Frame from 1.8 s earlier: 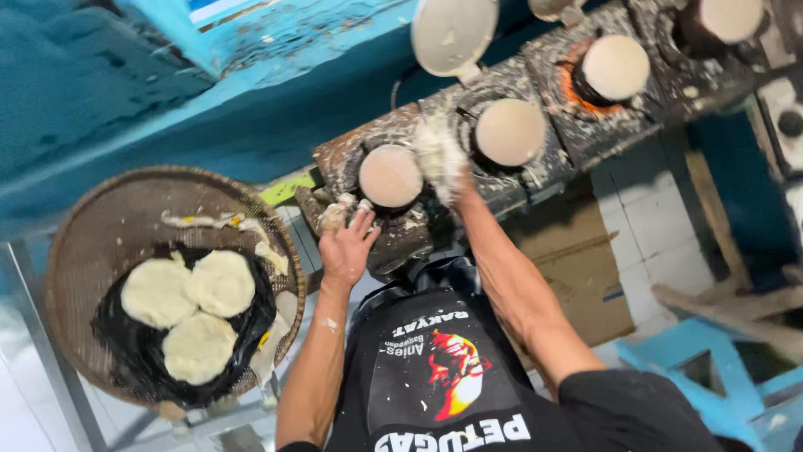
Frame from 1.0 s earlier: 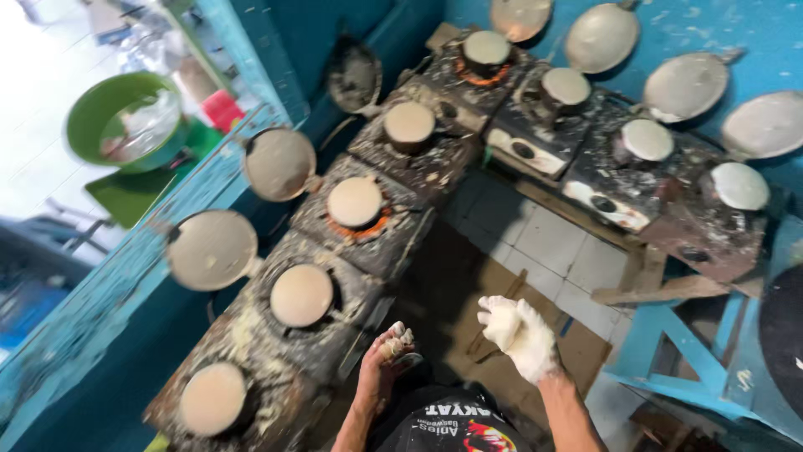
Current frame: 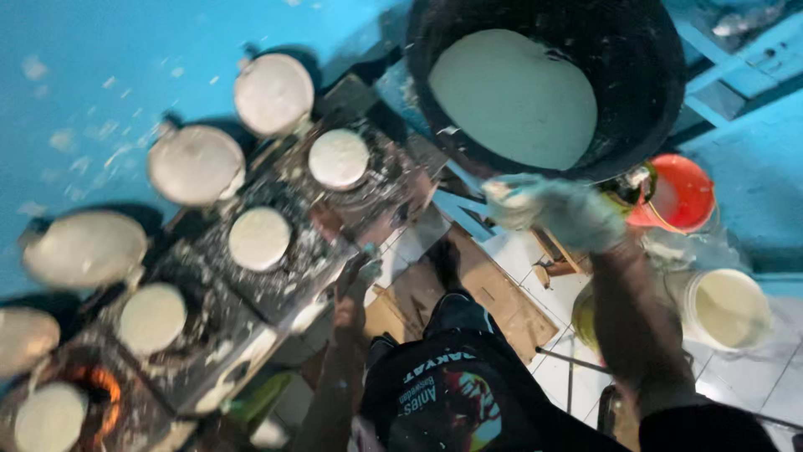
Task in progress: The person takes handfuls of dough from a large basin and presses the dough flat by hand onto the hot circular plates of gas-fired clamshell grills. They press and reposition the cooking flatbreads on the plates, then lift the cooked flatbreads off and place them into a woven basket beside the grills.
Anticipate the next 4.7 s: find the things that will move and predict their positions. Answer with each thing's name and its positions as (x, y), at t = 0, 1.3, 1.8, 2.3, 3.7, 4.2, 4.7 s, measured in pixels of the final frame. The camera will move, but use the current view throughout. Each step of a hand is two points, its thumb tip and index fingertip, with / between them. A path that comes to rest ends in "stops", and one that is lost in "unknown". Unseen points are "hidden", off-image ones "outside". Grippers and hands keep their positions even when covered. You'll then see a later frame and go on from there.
handful of white dough: (517, 201) hidden (599, 29) (540, 96) (517, 135) (525, 129) (400, 145)
left hand: (366, 278)/(369, 259) (474, 223)/(470, 203) (496, 195)/(496, 177) (403, 199)/(401, 194) (307, 135)/(299, 133) (306, 127)/(300, 134) (312, 129)/(306, 132)
right hand: (542, 224)/(523, 202) (467, 215)/(468, 214) (616, 30)/(594, 21) (553, 61)/(543, 73) (580, 96)/(549, 100) (543, 103)/(512, 105) (394, 153)/(377, 164)

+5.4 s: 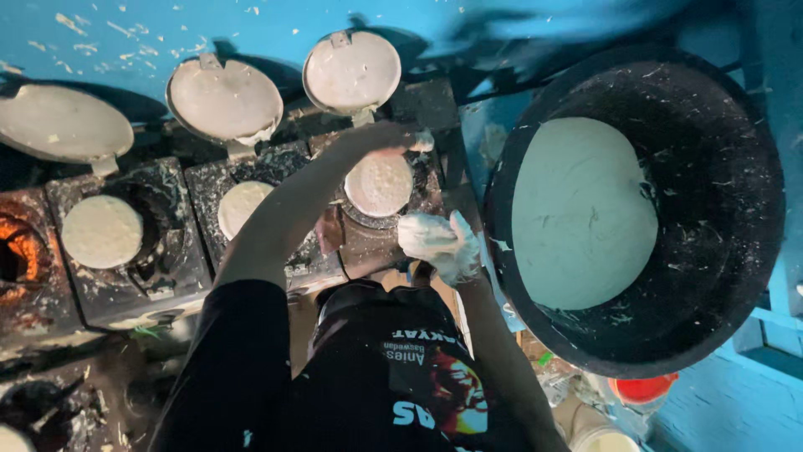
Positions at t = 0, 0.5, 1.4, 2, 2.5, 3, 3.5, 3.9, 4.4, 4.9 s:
handful of white dough: (429, 236) (439, 270) (460, 270) (450, 264) (433, 218) (462, 163) (514, 221) (516, 227) (517, 218) (554, 197)
thin round flatbread: (379, 183) (379, 183) (388, 179) (385, 177) (379, 179) (378, 183) (363, 204) (353, 208) (342, 198) (416, 244)
left hand: (434, 140)/(429, 134) (381, 170)/(351, 142) (377, 217)/(377, 175) (387, 221)/(388, 180) (369, 221)/(379, 198) (387, 180)/(383, 126) (368, 197)/(399, 162) (357, 206)/(392, 174) (328, 186)/(323, 139) (398, 249)/(392, 222)
right hand: (457, 217)/(409, 222) (478, 263)/(435, 256) (494, 255)/(459, 241) (483, 259)/(451, 240) (454, 205)/(432, 188) (490, 136)/(461, 132) (544, 204)/(520, 194) (535, 217)/(509, 208) (508, 238)/(501, 226) (599, 211)/(564, 183)

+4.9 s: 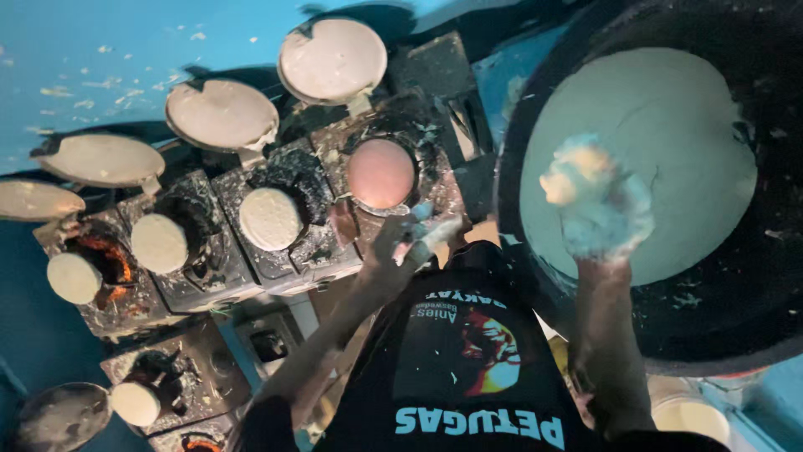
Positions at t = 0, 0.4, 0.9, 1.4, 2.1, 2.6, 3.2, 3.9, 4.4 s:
handful of white dough: (583, 178) (461, 157) (424, 151) (418, 150) (399, 142) (435, 108) (403, 160) (335, 171) (349, 169)
thin round flatbread: (433, 236) (292, 204) (305, 202) (300, 195) (283, 197) (281, 194) (251, 176) (207, 200) (219, 198)
left hand: (416, 241)/(407, 213) (278, 211)/(258, 203) (284, 214)/(258, 205) (337, 223)/(312, 203) (321, 229)/(295, 206) (319, 227)/(291, 203) (245, 202)/(239, 189) (221, 233)/(217, 218) (243, 234)/(234, 211)
right hand: (639, 197)/(599, 158) (452, 161)/(447, 136) (419, 181)/(416, 165) (410, 188)/(407, 168) (384, 154)/(385, 123) (448, 81)/(419, 80) (405, 142)/(383, 135) (332, 199)/(330, 184) (349, 195)/(353, 180)

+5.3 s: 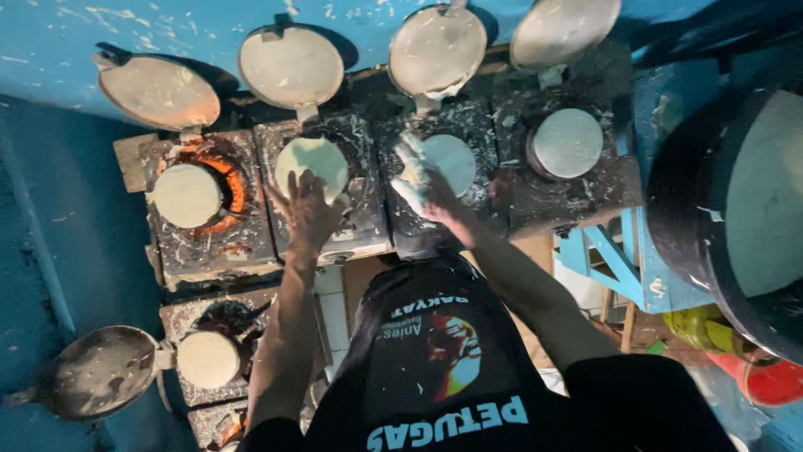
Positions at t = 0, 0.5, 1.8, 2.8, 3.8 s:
handful of white dough: (415, 173) (449, 167) (316, 146) (335, 167) (379, 121)
thin round flatbread: (311, 168) (302, 170) (137, 341) (228, 341) (197, 361)
left hand: (346, 197)/(320, 178) (334, 199)/(312, 173) (177, 365)/(155, 355) (260, 355)/(228, 344) (232, 309)/(204, 294)
right hand: (393, 186)/(395, 169) (472, 134)/(453, 138) (297, 172)/(307, 154) (324, 184)/(327, 167) (373, 107)/(371, 108)

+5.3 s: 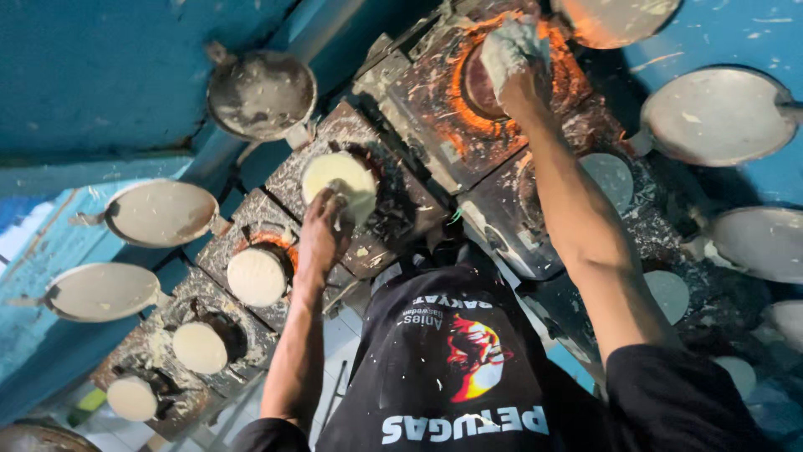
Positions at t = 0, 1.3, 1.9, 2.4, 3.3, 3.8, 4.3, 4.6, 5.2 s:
handful of white dough: (512, 53) (522, 53) (561, 49) (541, 129) (370, 145) (387, 123) (363, 155) (367, 137) (410, 80)
thin round flatbread: (339, 186) (343, 179) (340, 175) (345, 167) (276, 236) (282, 230) (280, 237) stops
left hand: (347, 221)/(344, 197) (350, 209)/(346, 183) (362, 221)/(347, 190) (355, 207)/(342, 181) (293, 270)/(286, 255) (310, 254)/(296, 239) (312, 265)/(291, 247) (307, 255)/(289, 244) (309, 270)/(289, 251)
right hand: (477, 82)/(482, 49) (502, 56)/(521, 33) outside (585, 102)/(545, 105) (361, 172)/(352, 154) (385, 160)/(378, 130) (339, 161)/(327, 128) (341, 146)/(344, 108) (394, 67)/(393, 47)

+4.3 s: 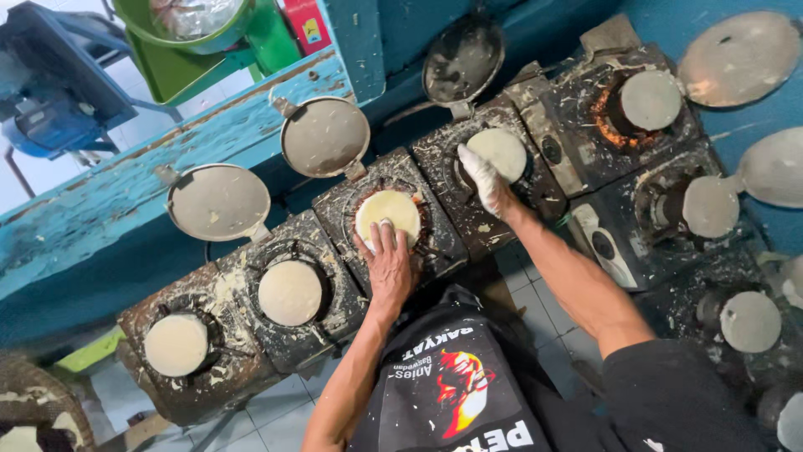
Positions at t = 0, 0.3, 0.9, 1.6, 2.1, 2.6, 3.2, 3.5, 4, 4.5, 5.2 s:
handful of white dough: (484, 166) (489, 154) (554, 111) (517, 183) (454, 218) (394, 210) (414, 190) (387, 212) (360, 225) (401, 231) (420, 267)
thin round flatbread: (388, 220) (382, 220) (379, 223) (376, 221) (310, 206) (300, 276) (308, 273) (305, 269) (298, 277) (291, 279) (292, 273)
left hand: (408, 255)/(398, 230) (402, 246)/(389, 231) (399, 261)/(386, 238) (390, 248)/(375, 231) (307, 229)/(302, 215) (311, 309)/(305, 294) (321, 312)/(315, 293) (318, 302)/(313, 283) (315, 312)/(306, 293) (327, 301)/(302, 288) (306, 304)/(293, 286)
right hand: (460, 167)/(460, 136) (465, 155)/(475, 126) (557, 93)/(539, 88) (541, 149)/(506, 165) (443, 212)/(432, 210) (371, 219)/(365, 194) (407, 213)/(416, 207) (375, 227)/(359, 214) (350, 237)/(340, 213) (400, 206)/(382, 222) (433, 229)/(404, 241)

